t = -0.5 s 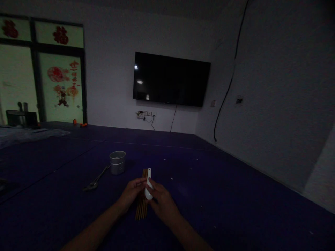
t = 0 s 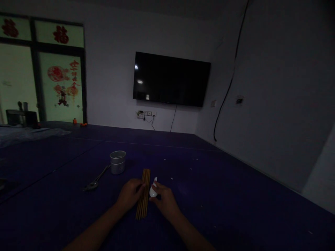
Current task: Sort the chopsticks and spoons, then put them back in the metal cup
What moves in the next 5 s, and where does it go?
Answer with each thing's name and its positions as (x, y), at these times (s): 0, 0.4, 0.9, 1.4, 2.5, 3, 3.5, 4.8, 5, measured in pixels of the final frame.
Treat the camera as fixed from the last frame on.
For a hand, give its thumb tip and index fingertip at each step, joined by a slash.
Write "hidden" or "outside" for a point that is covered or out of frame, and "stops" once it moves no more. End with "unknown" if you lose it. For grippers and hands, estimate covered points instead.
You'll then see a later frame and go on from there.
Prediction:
metal spoon: (96, 181) (96, 181) (96, 181) (96, 181) hidden (105, 170) (106, 170) (168, 184) (164, 184)
left hand: (145, 185)/(147, 188) (145, 187)/(147, 189) (145, 186)/(146, 189) (143, 185)/(145, 188) (103, 176)/(103, 177) (98, 178)/(99, 180) (97, 177)/(100, 180) (152, 192)/(154, 181) (152, 191)/(151, 187)
right hand: (151, 200)/(149, 186) (154, 203)/(149, 187) (155, 202)/(148, 188) (155, 201)/(149, 187) (152, 192)/(147, 188) (152, 192)/(147, 192) (152, 193)/(146, 191) (164, 183)/(157, 193) (166, 182)/(159, 189)

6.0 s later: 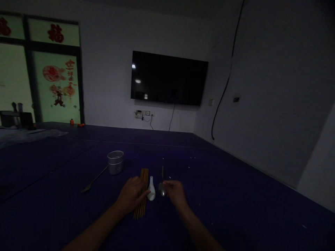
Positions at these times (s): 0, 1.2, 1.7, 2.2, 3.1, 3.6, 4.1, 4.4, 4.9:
metal spoon: (94, 181) (94, 181) (94, 181) (94, 181) (101, 169) (155, 171) (177, 172) (176, 175) (167, 173)
left hand: (149, 190)/(147, 189) (145, 188)/(145, 191) (143, 186)/(143, 190) (110, 166)/(109, 163) (94, 178)/(97, 180) (136, 181)/(144, 173) (155, 188)/(161, 175) (156, 192)/(162, 186) (155, 190)/(156, 189)
right hand: (163, 181)/(160, 188) (160, 192)/(159, 196) (161, 193)/(159, 196) (162, 185)/(159, 182) (161, 181)/(157, 182) (155, 184)/(151, 178) (172, 173)/(165, 179) (177, 168)/(171, 172) (159, 178)/(156, 181)

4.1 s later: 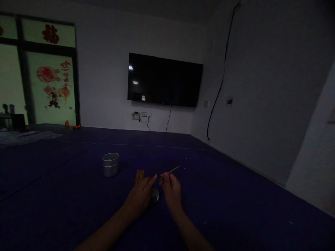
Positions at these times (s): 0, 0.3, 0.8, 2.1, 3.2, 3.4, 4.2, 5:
metal spoon: (167, 174) (167, 176) (159, 174) (164, 185) (162, 182) (162, 182) (163, 188) (162, 189)
left hand: (150, 190)/(156, 177) (150, 194)/(157, 187) (149, 191)/(151, 190) (143, 187)/(144, 192) (144, 188)/(145, 192) (144, 188)/(145, 192) (144, 189)/(145, 191) (146, 188)/(147, 184)
right hand: (166, 174)/(160, 180) (171, 169)/(166, 173) (153, 179)/(151, 182) (165, 185)/(162, 190) (165, 187)/(162, 191) (165, 187)/(163, 190) (164, 189)/(165, 192) (163, 189)/(163, 193)

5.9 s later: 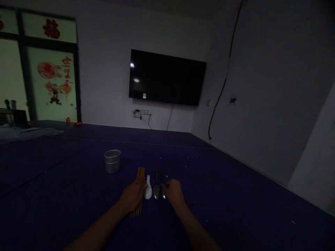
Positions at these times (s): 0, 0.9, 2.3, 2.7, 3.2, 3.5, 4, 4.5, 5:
metal cup: (113, 161) (113, 161) (113, 161) (113, 158) (132, 160) (154, 176) (181, 170) (179, 172) (178, 172)
left hand: (147, 185)/(147, 181) (148, 185)/(148, 181) (141, 175)/(142, 168) (114, 165)/(115, 154) (131, 170)/(134, 167) (148, 188)/(153, 183) (139, 180)/(138, 184) (137, 183)/(134, 188) (138, 182)/(134, 187)
right hand: (163, 185)/(164, 190) (165, 185)/(165, 185) (165, 177)/(163, 179) (160, 179)/(157, 181) (154, 181)/(160, 165) (153, 185)/(162, 163) (174, 171)/(193, 164) (172, 173)/(191, 164) (173, 170)/(188, 159)

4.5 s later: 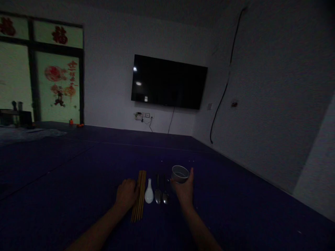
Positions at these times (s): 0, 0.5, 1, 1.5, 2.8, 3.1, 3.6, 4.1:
pair of wooden chopsticks: hidden hidden (136, 195) (135, 195) (133, 195) (133, 195) (133, 189) (159, 178)
left hand: (137, 186)/(135, 191) (139, 186)/(135, 191) (137, 186)/(135, 190) (137, 186)/(133, 190) (136, 188)/(132, 191) (135, 189)/(132, 191) (135, 183)/(133, 187) (149, 189)/(150, 191)
right hand: (173, 177)/(193, 168) (174, 174)/(190, 163) (149, 197)/(144, 196) (149, 196)/(144, 194) (148, 196)/(144, 195) (148, 196)/(144, 196) (149, 192)/(145, 189) (151, 184)/(148, 193)

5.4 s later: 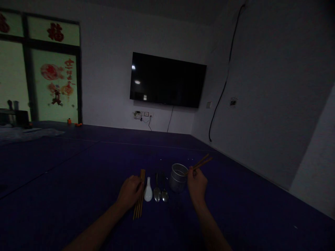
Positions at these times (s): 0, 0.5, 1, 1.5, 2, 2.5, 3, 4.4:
right hand: (191, 166)/(188, 172) (187, 166)/(185, 174) (188, 165)/(187, 171) (187, 164)/(185, 170) (187, 164)/(184, 174) (188, 164)/(184, 174) (191, 166)/(184, 168) (181, 172)/(175, 168)

